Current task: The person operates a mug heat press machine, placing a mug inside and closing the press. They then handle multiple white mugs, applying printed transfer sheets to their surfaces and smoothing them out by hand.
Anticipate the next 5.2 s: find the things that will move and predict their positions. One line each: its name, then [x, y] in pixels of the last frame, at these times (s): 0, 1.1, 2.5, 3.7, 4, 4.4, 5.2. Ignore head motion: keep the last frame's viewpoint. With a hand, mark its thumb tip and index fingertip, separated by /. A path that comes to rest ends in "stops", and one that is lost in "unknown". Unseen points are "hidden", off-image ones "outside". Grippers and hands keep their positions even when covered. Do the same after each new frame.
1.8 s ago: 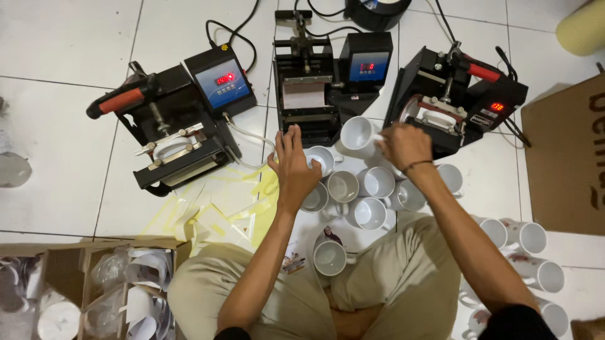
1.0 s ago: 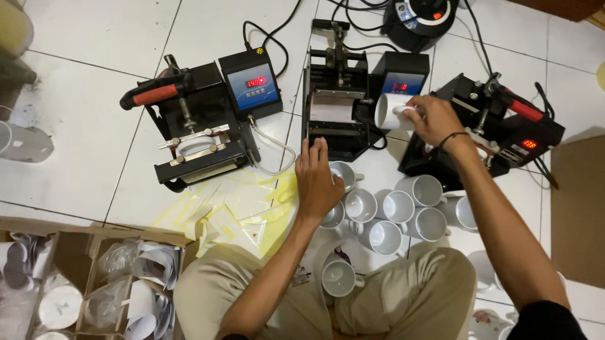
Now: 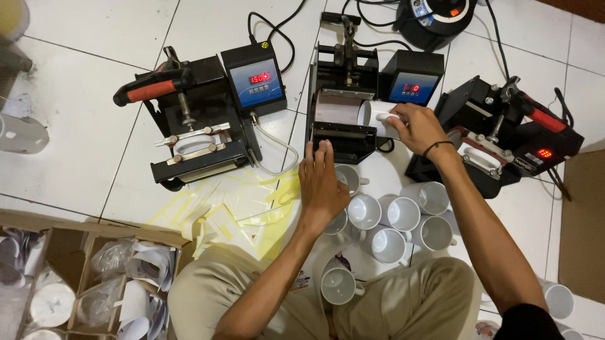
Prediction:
white mug wrapped in transfer paper: [380, 118] [331, 110] [343, 114] stops
black mug press lever handle: [340, 18] [340, 18] [340, 18] hidden hidden [364, 51] [374, 52]
right hand: [389, 123]/[392, 124] [338, 114]/[342, 114] [348, 82]/[352, 78] unknown

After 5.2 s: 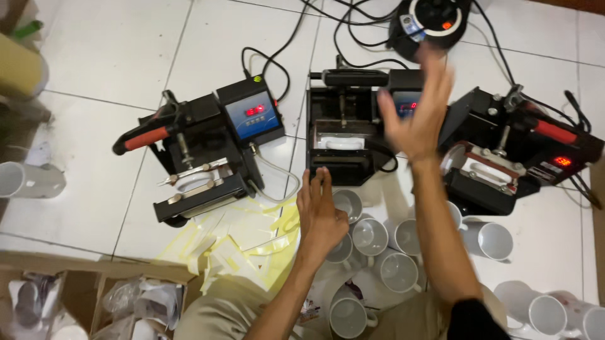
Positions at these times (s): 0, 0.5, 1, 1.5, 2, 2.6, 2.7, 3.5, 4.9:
white mug wrapped in transfer paper: [340, 143] [340, 143] [340, 143] [334, 132] [333, 131] [333, 132] [334, 131] [340, 139] [340, 139]
black mug press lever handle: [355, 78] outside [332, 13] [324, 38] [324, 38] [324, 38] [324, 38] hidden [356, 77]
right hand: [372, 104]/[401, 67] [319, 5]/outside [330, 37]/[333, 22] [345, 146]/[346, 129] [347, 139]/[352, 140] [345, 142]/[343, 136] [341, 143]/[340, 129] unknown

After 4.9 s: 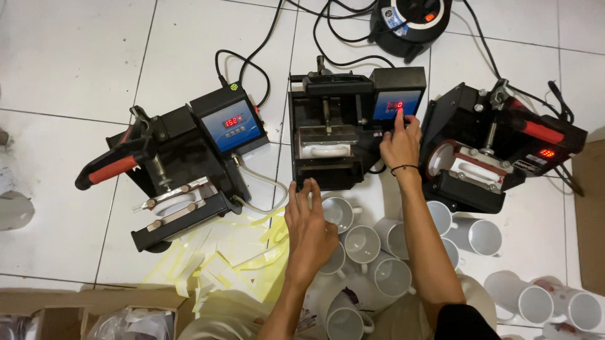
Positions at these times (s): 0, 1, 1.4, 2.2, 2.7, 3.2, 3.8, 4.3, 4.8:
white mug with purple portrait print: hidden hidden hidden hidden outside [531, 308] [536, 310] outside outside
printed transfer sheet: hidden hidden hidden hidden hidden [511, 302] [524, 308] outside outside
left hand: [328, 235]/[314, 189] [328, 239]/[316, 195] [327, 238]/[315, 194] [329, 234]/[315, 191] [391, 297]/[397, 268] outside outside outside outside
right hand: [388, 141]/[401, 115] [389, 139]/[403, 114] [390, 145]/[404, 115] [401, 213]/[417, 181] outside [500, 317]/[499, 312] [534, 324]/[524, 316] outside outside

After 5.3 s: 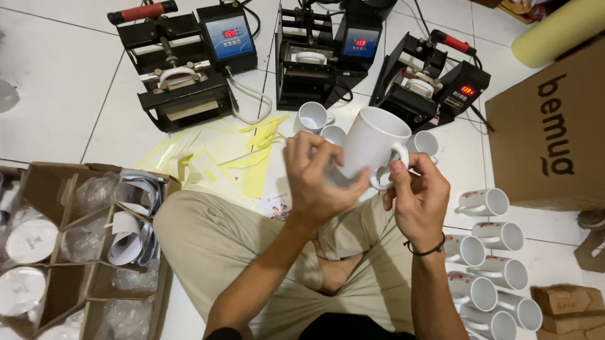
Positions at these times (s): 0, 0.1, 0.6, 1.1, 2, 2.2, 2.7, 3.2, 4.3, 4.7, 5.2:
white mug with purple portrait print: [374, 144] [378, 144] [383, 146] [382, 145] [387, 147] [367, 200] [358, 192] [363, 177] [216, 210] [159, 219] [123, 249]
printed transfer sheet: [370, 151] [373, 152] [378, 154] [376, 154] [344, 118] [313, 93] [224, 97] [277, 134] [144, 237] [93, 232] outside
left hand: [362, 173]/[335, 173] [375, 177]/[345, 173] [373, 177]/[350, 185] [369, 174]/[350, 186] [306, 135]/[302, 134] [267, 111]/[265, 112] [254, 119]/[248, 120] [276, 135]/[269, 137] [143, 257]/[144, 255] [104, 258]/[106, 241] [111, 284]/[100, 270]
right hand: [400, 168]/[395, 175] [402, 169]/[397, 175] [405, 172]/[400, 178] [407, 171]/[401, 177] [417, 179]/[410, 180] [411, 215]/[403, 207] [394, 207]/[389, 196] [392, 199]/[386, 190] [251, 220]/[251, 208] [209, 236]/[207, 229] [199, 252]/[179, 262]

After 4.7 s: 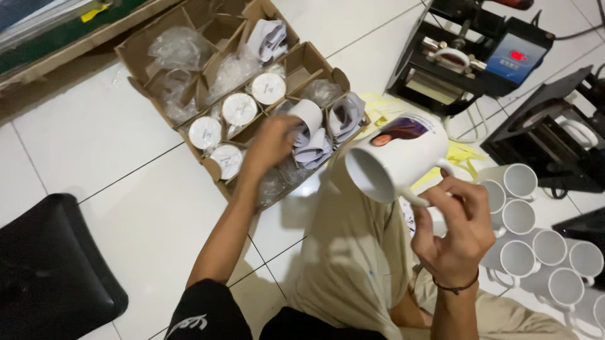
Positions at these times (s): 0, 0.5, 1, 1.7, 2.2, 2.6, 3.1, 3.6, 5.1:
white mug with purple portrait print: [395, 157] [377, 157] [378, 156] [379, 154] [381, 158] [421, 151] [441, 171] [564, 269] outside
printed transfer sheet: [306, 118] [309, 118] [309, 118] [309, 118] [309, 118] [306, 113] [311, 114] [350, 141] [350, 141]
left hand: [295, 140]/[304, 130] [363, 172]/[372, 159] [372, 186]/[368, 173] [370, 173]/[367, 171] [334, 159]/[332, 163] [322, 139]/[322, 139] [317, 128]/[317, 127] [430, 196]/[424, 193] outside
right hand: [423, 202]/[427, 196] [398, 204]/[384, 198] [388, 204]/[375, 197] [385, 202]/[373, 198] [395, 194]/[388, 188] [432, 191]/[431, 189] [450, 207]/[451, 205] [536, 304]/[527, 301] outside

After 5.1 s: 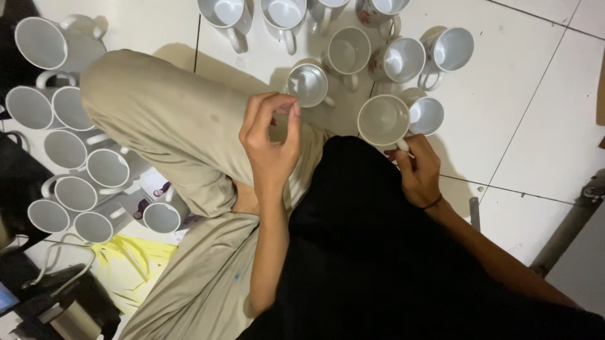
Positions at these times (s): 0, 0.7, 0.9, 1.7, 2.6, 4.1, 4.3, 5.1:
white mug with purple portrait print: [384, 121] [329, 95] [223, 42] [136, 12] [139, 35] stops
white ceramic mug: [163, 216] [163, 216] [163, 216] [163, 216] [163, 216] [126, 248] [133, 245] [136, 254]
printed transfer sheet: [151, 194] [151, 194] [151, 194] [151, 194] [151, 194] [149, 232] [152, 231] [154, 241]
left hand: [295, 105]/[297, 105] [243, 133]/[243, 132] [203, 151]/[202, 149] [163, 183]/[164, 181] [101, 262]/[92, 265] [109, 268]/[116, 249] [111, 265]/[123, 247] [124, 260]/[131, 248]
right hand: [403, 151]/[395, 156] [353, 130]/[346, 135] [264, 88]/[265, 97] [168, 41]/[169, 51] [173, 162]/[133, 136] [112, 226]/[135, 229] [117, 221]/[137, 224] [115, 238]/[143, 238]

